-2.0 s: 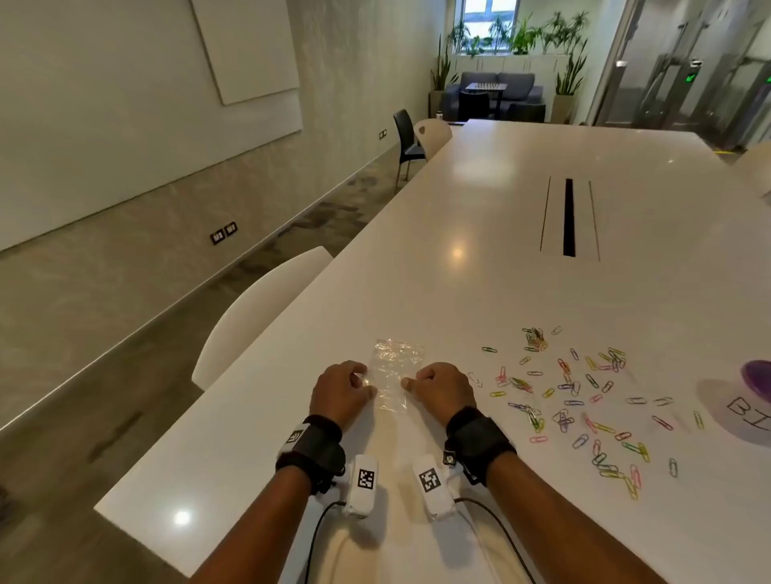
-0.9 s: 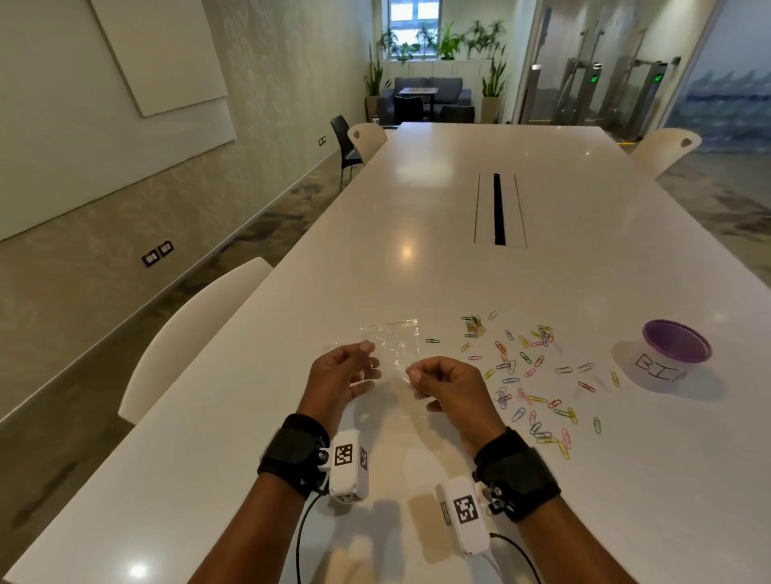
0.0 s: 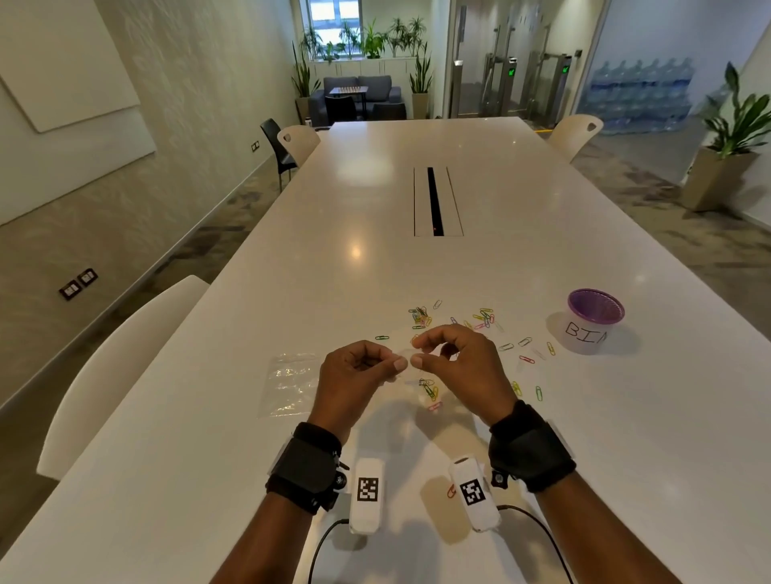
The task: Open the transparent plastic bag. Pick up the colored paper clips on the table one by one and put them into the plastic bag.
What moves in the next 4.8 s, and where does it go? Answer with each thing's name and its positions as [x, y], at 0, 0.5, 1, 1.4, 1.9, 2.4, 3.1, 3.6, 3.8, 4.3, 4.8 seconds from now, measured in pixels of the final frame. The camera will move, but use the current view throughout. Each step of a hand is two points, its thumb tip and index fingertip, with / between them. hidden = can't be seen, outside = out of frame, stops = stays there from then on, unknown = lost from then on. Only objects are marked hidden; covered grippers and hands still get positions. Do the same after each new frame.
transparent plastic bag: [405, 366] [402, 358] [405, 363] [403, 365] [402, 367] [401, 367] [411, 374] [413, 388] [419, 391] [409, 390] [406, 390]
bunch of yellow, green and pink paper clips: [500, 413] [500, 413] [500, 413] [500, 413] [500, 413] [500, 413] [500, 413] [500, 413] [500, 413] [500, 413] [478, 383]
left hand: [400, 360]/[393, 362] [387, 354]/[393, 355] [404, 342]/[389, 350] [398, 349]/[397, 358] [393, 353]/[395, 362] [391, 358]/[394, 364] [402, 372]/[395, 380] [422, 413]/[420, 352] [448, 416]/[435, 376] [439, 402]/[421, 371] [438, 403]/[419, 372]
right hand: [416, 358]/[419, 347] [418, 357]/[414, 358] [407, 355]/[413, 367] [402, 369]/[411, 372] [412, 364]/[411, 366] [409, 369]/[409, 372] [437, 370]/[416, 368] [410, 393]/[428, 372] [410, 399]/[425, 385] [515, 424]/[529, 381] [474, 397]/[476, 371]

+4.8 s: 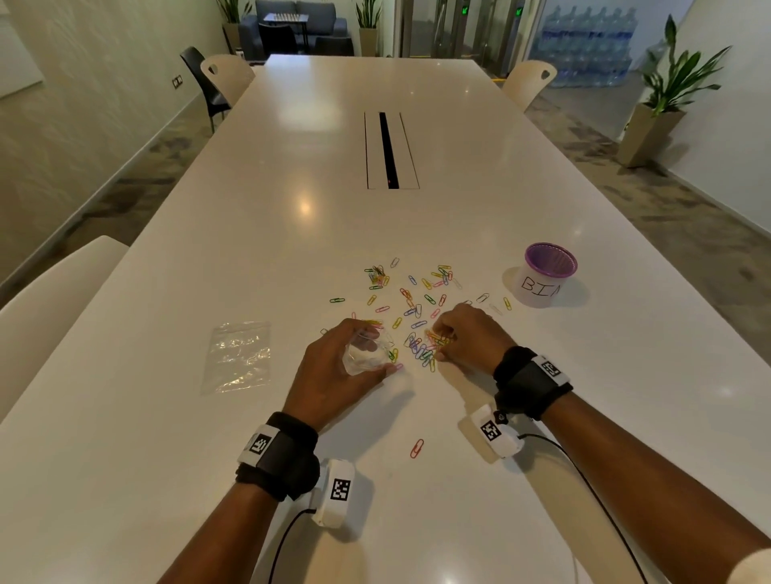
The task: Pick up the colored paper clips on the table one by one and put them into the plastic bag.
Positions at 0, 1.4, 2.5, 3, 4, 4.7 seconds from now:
transparent plastic bag: [365, 356] [372, 357] [331, 358] [334, 359] [344, 361] [359, 363]
small bunch of mostly blue paper clips: [423, 348] [401, 325] hidden hidden hidden hidden
bunch of yellow, green and pink paper clips: [438, 342] [443, 362] [441, 359] [390, 352] [409, 360] [424, 386]
left hand: [399, 368]/[378, 336] [404, 366]/[385, 332] [360, 353]/[346, 327] [360, 355]/[347, 328] [371, 360]/[357, 334] [385, 370]/[368, 339]
right hand: [434, 357]/[435, 330] [408, 325]/[403, 315] [458, 378]/[452, 364] [384, 378]/[373, 341] [410, 361]/[413, 358] [421, 332]/[419, 325]

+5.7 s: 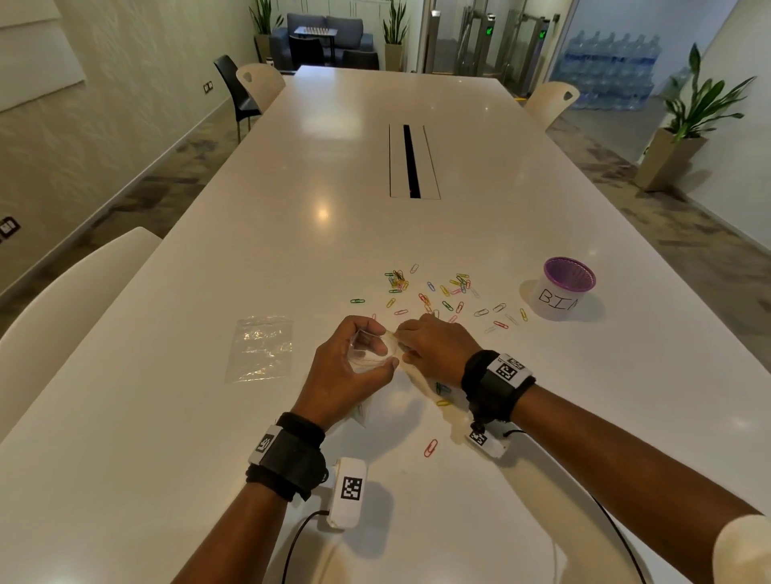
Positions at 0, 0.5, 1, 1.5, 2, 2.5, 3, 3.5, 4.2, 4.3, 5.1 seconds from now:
transparent plastic bag: [367, 360] [372, 359] [377, 360] [379, 361] [382, 367] [386, 366] [378, 366] [344, 364] [309, 365] [299, 365] [299, 368]
bunch of yellow, green and pink paper clips: [442, 391] [446, 385] [436, 381] [430, 388] [443, 341] [398, 338] hidden hidden hidden hidden hidden
small bunch of mixed-color paper clips: hidden hidden hidden hidden hidden hidden hidden [374, 323] [367, 332] [360, 331] [415, 366]
left hand: [394, 363]/[379, 335] [399, 363]/[385, 336] [401, 363]/[389, 338] [404, 365]/[391, 339] [415, 373]/[397, 343] [417, 373]/[403, 339] [406, 371]/[392, 341] [371, 365]/[357, 336] [336, 363]/[321, 337] [326, 363]/[311, 338] [327, 364]/[312, 340]
right hand: [408, 354]/[406, 348] [458, 384]/[453, 369] [436, 396]/[429, 367] [429, 386]/[432, 389] [443, 351]/[436, 343] [395, 344]/[390, 335] [427, 347]/[425, 334] [417, 419]/[421, 403] [366, 324]/[367, 309] [350, 323]/[354, 293] [410, 390]/[390, 371]

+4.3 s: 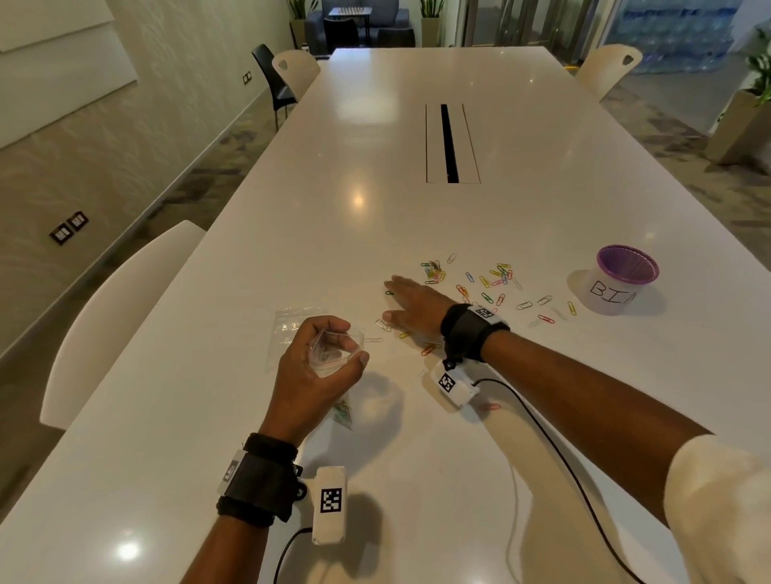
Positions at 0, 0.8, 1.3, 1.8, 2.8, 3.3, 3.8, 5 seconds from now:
transparent plastic bag: [334, 360] [334, 363] [366, 360] [383, 359] [388, 359] [387, 359] [391, 360] [410, 368]
small bunch of mixed-color paper clips: [395, 325] [452, 362] [480, 378] [459, 377] [468, 377] [441, 381] [442, 381] [413, 342]
left hand: [361, 359]/[346, 333] [361, 359]/[346, 335] [390, 360]/[377, 334] [407, 361]/[395, 334] [413, 360]/[401, 333] [412, 361]/[399, 334] [415, 362]/[404, 334] [441, 370]/[428, 339]
right hand: [385, 316]/[389, 285] [446, 387]/[426, 366] [498, 403]/[484, 342] [461, 387]/[458, 367] [488, 394]/[485, 377] [443, 399]/[440, 385] [454, 388]/[445, 389] [425, 338]/[418, 332]

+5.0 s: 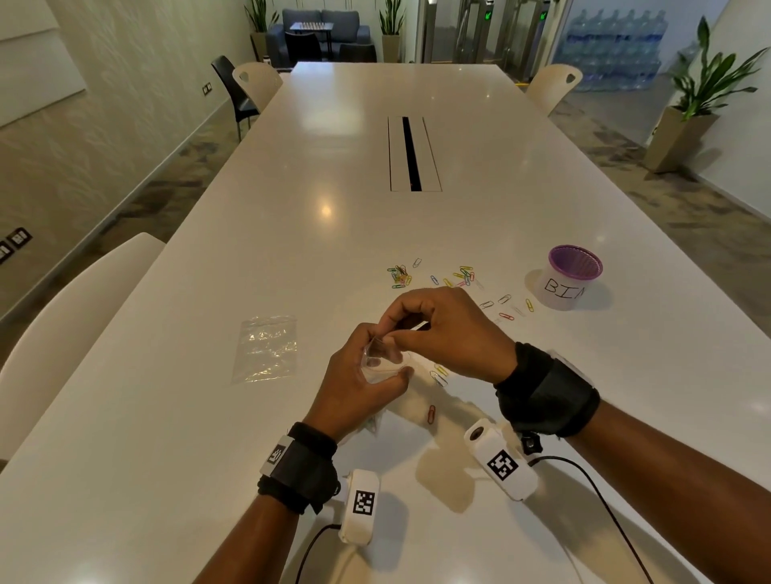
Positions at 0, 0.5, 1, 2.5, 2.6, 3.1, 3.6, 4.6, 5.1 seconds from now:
transparent plastic bag: [378, 368] [379, 368] [379, 367] [375, 365] [375, 365] [374, 364] [377, 365] [388, 359] [390, 356]
right hand: [390, 338]/[384, 332] [435, 371]/[454, 375] [434, 375]/[442, 377] [422, 366]/[418, 366] [429, 403]/[419, 405] [432, 410]/[432, 403] [445, 419]/[449, 418] [450, 324]/[457, 302] [458, 318]/[492, 291]

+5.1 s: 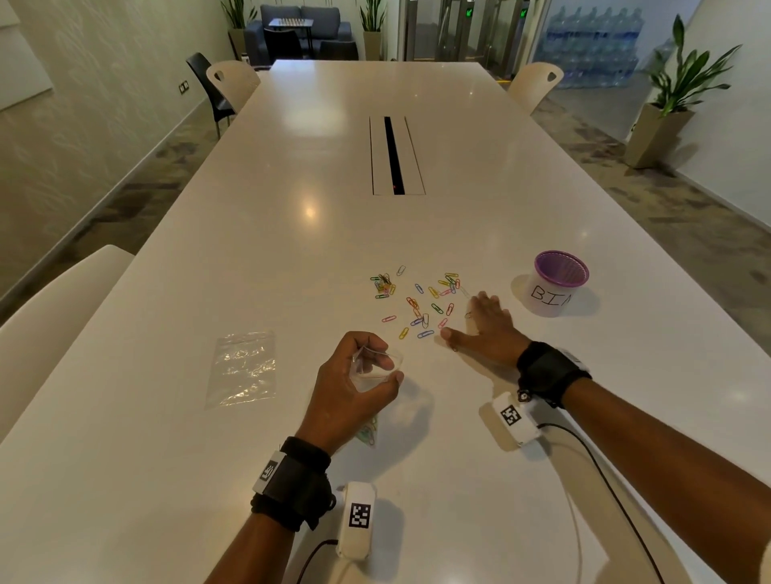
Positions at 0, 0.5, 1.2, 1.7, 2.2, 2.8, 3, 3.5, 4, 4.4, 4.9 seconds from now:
transparent plastic bag: [372, 377] [362, 375] [357, 379] [356, 380] [358, 382] [358, 383] [357, 383] [361, 382] [364, 381] [363, 382] [357, 380]
large bunch of colored paper clips: [438, 302] [441, 305] [395, 333] [414, 344] [429, 348] [415, 354] [414, 356] [417, 347] [366, 355] [358, 367] hidden
left hand: [397, 377]/[382, 354] [386, 374]/[371, 352] [381, 376]/[366, 355] [377, 378]/[362, 357] [380, 380]/[365, 357] [384, 383]/[364, 356] [384, 385]/[364, 358] [387, 385]/[366, 359] [395, 379]/[371, 353] [395, 376]/[372, 350] [384, 377]/[365, 356]
right hand: [444, 330]/[477, 300] [422, 292]/[456, 270] [382, 354]/[380, 321] [408, 352]/[411, 353] [455, 362]/[453, 341] [424, 361]/[407, 344] [423, 352]/[419, 350] [428, 329]/[422, 326] [378, 344]/[373, 334] [368, 359]/[358, 355] [406, 294]/[428, 264]

